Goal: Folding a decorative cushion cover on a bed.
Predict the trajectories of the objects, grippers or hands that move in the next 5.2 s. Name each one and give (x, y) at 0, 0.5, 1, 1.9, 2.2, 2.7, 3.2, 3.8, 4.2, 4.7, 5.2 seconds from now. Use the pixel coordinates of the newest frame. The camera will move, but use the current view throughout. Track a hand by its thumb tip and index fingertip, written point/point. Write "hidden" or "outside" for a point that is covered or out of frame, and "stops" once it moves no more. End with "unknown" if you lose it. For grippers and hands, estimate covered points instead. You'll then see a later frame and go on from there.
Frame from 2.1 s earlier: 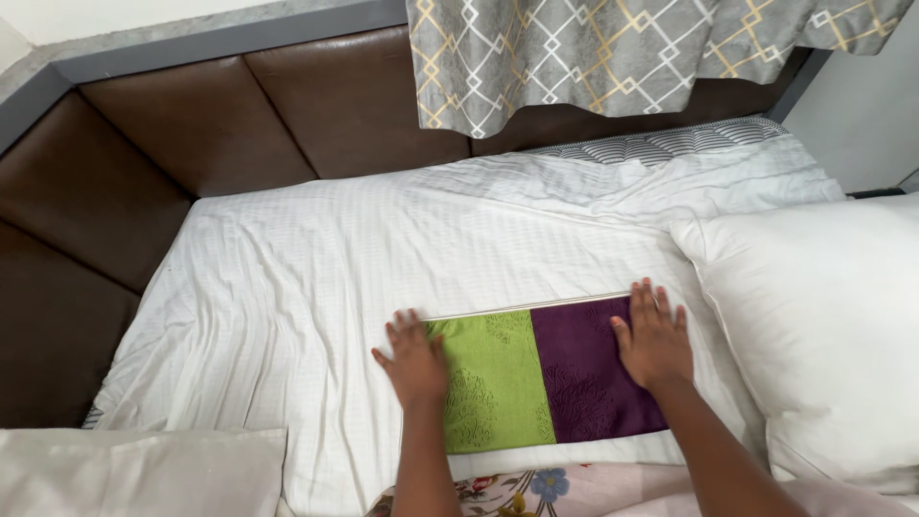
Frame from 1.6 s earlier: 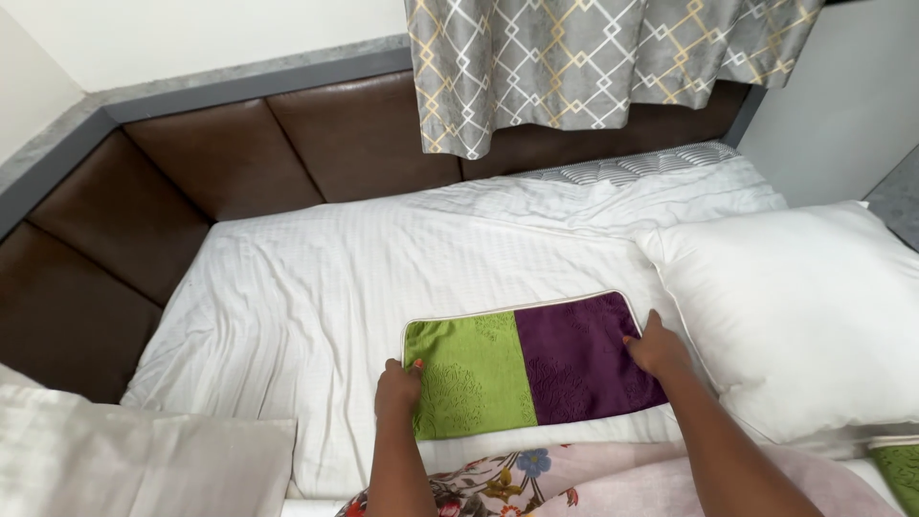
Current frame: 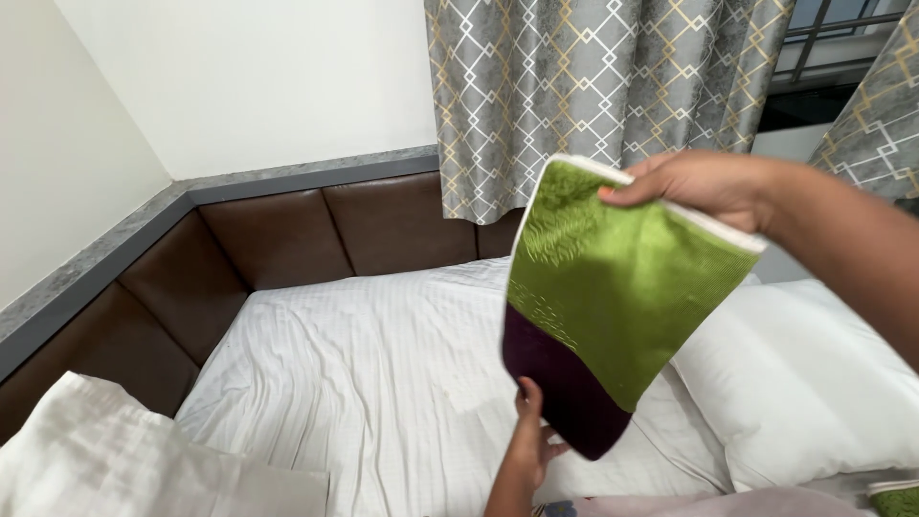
green and purple cushion cover: (603, 304) (546, 382) (513, 430) (521, 364) (533, 422) (529, 431) stops
left hand: (528, 380)/(529, 392) (418, 367)/(419, 379) (429, 447)/(407, 456) (399, 377)/(395, 368) (424, 447)/(432, 440) (436, 437)/(421, 425) (519, 426)/(503, 403) (508, 420)/(497, 389) (486, 415)/(474, 385) (466, 417)/(454, 387) (514, 416)/(495, 385)
right hand: (610, 214)/(606, 226) (694, 271)/(673, 254) (618, 437)/(636, 421) (653, 342)/(660, 332) (647, 434)/(660, 416) (633, 407)/(642, 407) (577, 405)/(586, 416) (534, 406)/(526, 389) (568, 389)/(559, 383) (604, 408)/(592, 385) (534, 417)/(534, 391)

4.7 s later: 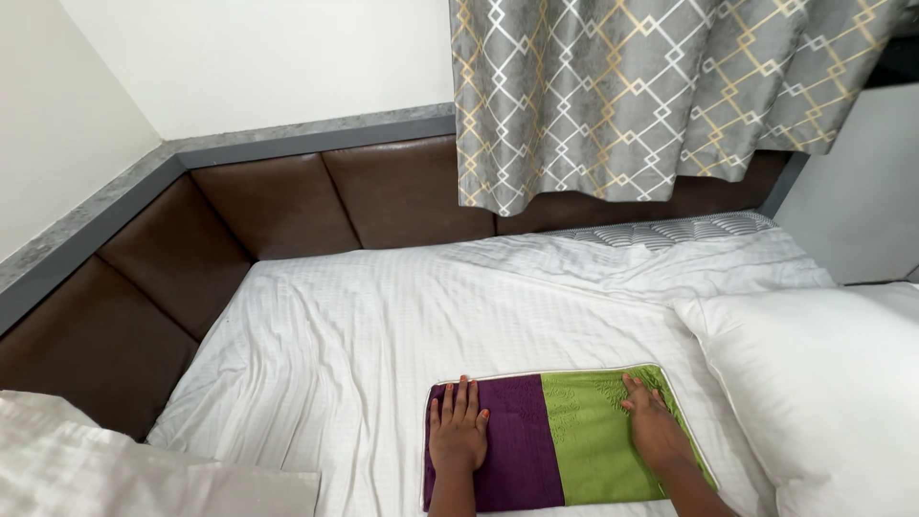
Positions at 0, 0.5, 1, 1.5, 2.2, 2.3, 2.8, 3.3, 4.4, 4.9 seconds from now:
left hand: (485, 411)/(473, 379) (540, 415)/(520, 381) (536, 425)/(522, 391) (480, 405)/(455, 373) (553, 456)/(533, 404) (549, 447)/(515, 388) (516, 452)/(472, 412) (559, 461)/(540, 420) (528, 413)/(515, 383) (488, 405)/(472, 379)
right hand: (640, 406)/(628, 377) (562, 414)/(562, 384) (577, 421)/(589, 383) (612, 412)/(636, 380) (585, 448)/(598, 409) (592, 448)/(609, 411) (612, 436)/(638, 404) (605, 424)/(638, 396) (551, 409)/(562, 373) (590, 405)/(606, 369)

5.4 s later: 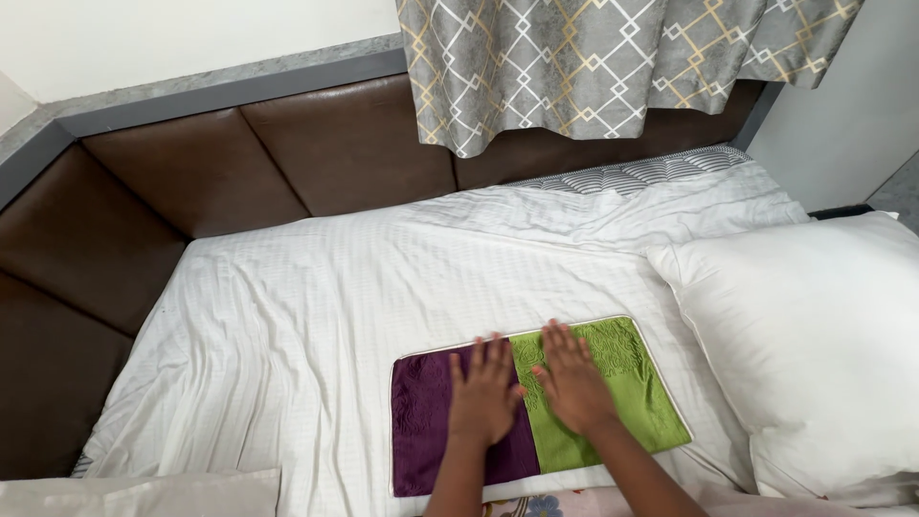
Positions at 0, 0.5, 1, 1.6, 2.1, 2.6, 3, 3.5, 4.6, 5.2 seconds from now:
green and purple cushion cover: (524, 404) (524, 404) (524, 404) (530, 399) (525, 397) (529, 378) stops
left hand: (523, 374)/(504, 327) (519, 387)/(505, 352) (498, 371)/(484, 339) (432, 397)/(400, 388) (397, 364)/(391, 379) (403, 354)/(391, 349) (550, 395)/(532, 355) (489, 380)/(463, 351) (533, 383)/(517, 348) (517, 384)/(504, 348)
right hand: (532, 365)/(547, 326) (544, 370)/(557, 331) (565, 359)/(581, 323) (637, 357)/(646, 331) (633, 332)/(632, 327) (644, 317)/(650, 301) (549, 394)/(553, 346) (576, 374)/(588, 332) (543, 379)/(549, 338) (539, 384)/(536, 348)

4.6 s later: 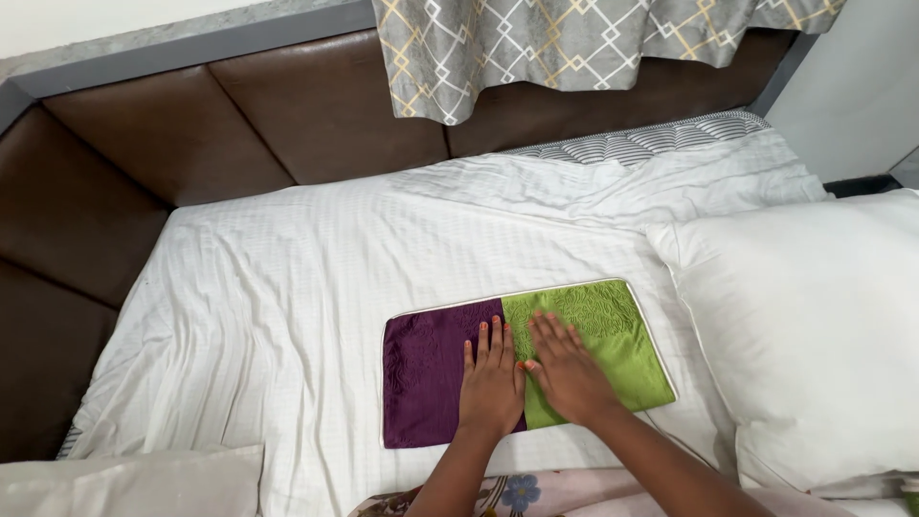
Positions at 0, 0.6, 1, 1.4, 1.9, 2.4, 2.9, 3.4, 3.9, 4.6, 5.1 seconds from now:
green and purple cushion cover: (514, 363) (514, 363) (514, 363) (514, 363) (514, 363) (514, 363) (517, 357) (514, 362) (515, 304) (513, 338) (514, 336)
left hand: (519, 364)/(504, 327) (503, 363)/(491, 326) (480, 353)/(459, 320) (507, 359)/(498, 319) (481, 346)/(463, 317) (454, 338)/(431, 316) (400, 336)/(373, 332) (388, 323)/(379, 327) (358, 317)/(353, 309) (402, 384)/(389, 389) (399, 395)/(394, 391)
right hand: (529, 360)/(537, 317) (525, 364)/(524, 327) (548, 352)/(552, 315) (534, 349)/(542, 307) (550, 343)/(562, 303) (562, 334)/(579, 297) (630, 303)/(652, 274) (628, 295)/(624, 299) (669, 274)/(675, 257) (634, 346)/(649, 337) (639, 338)/(649, 331)

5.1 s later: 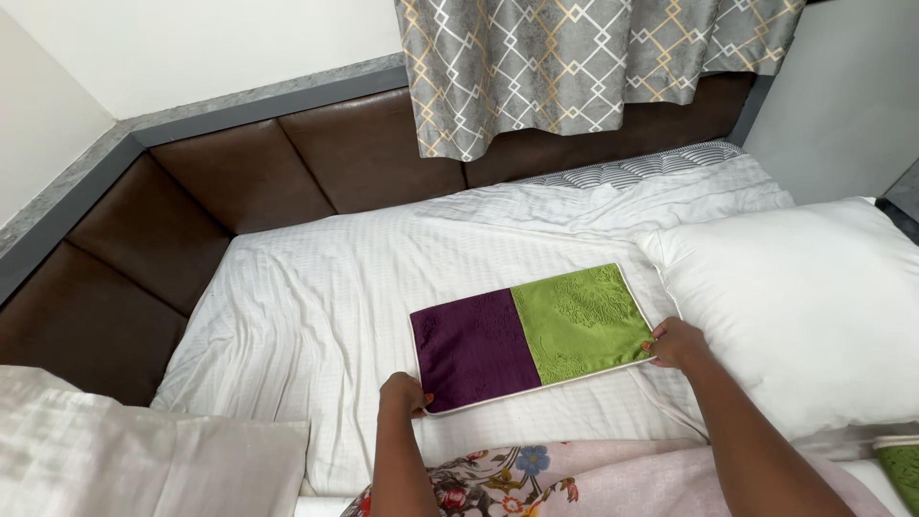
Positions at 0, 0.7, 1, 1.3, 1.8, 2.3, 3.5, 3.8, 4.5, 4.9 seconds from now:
green and purple cushion cover: (526, 337) (526, 348) (526, 351) (525, 350) (533, 357) (529, 353) (529, 338) (528, 339) (531, 339) (534, 344)
left hand: (425, 397)/(420, 394) (422, 399)/(418, 404) (419, 372)/(409, 388) (420, 345)/(415, 362) (422, 325)/(416, 330) (429, 315)/(423, 321) (520, 339)/(512, 327) stops
right hand: (643, 348)/(652, 341) (644, 364)/(651, 374) (640, 363)/(657, 373) (629, 322)/(655, 341) (637, 296)/(637, 311) (627, 290)/(623, 292) (540, 342)/(542, 318) (537, 344)/(538, 319) (537, 347)/(535, 325) (539, 351)/(536, 333)

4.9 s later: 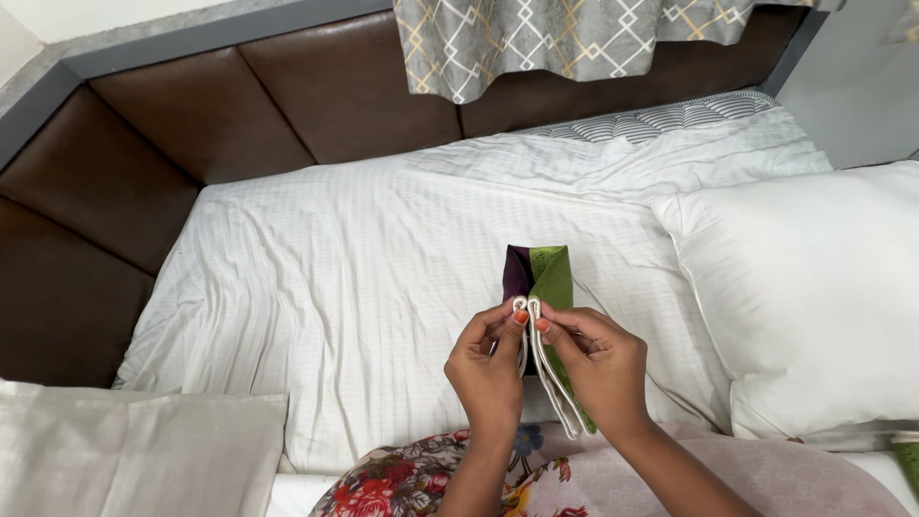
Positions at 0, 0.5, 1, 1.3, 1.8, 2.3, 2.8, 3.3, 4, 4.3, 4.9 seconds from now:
green and purple cushion cover: (540, 322) (545, 321) (554, 335) (555, 333) (528, 326) (523, 330) (492, 343) (500, 336) (504, 343) (519, 332) (540, 353)
left hand: (519, 313)/(516, 301) (533, 320)/(525, 307) (542, 324)/(529, 308) (531, 319)/(526, 303) (461, 310)/(463, 291) (455, 310)/(458, 292) (396, 309)/(399, 292) (415, 307)/(419, 289) (413, 306)/(414, 291) (428, 303)/(430, 289) (442, 302)/(448, 309)
right hand: (544, 328)/(542, 307) (553, 331)/(546, 312) (549, 332)/(548, 315) (546, 332)/(543, 319) (654, 279)/(630, 272) (650, 308)/(584, 298) (656, 312)/(605, 305) (634, 319)/(606, 306) (596, 331)/(612, 322) (607, 313)/(611, 268) (613, 281)/(638, 286)

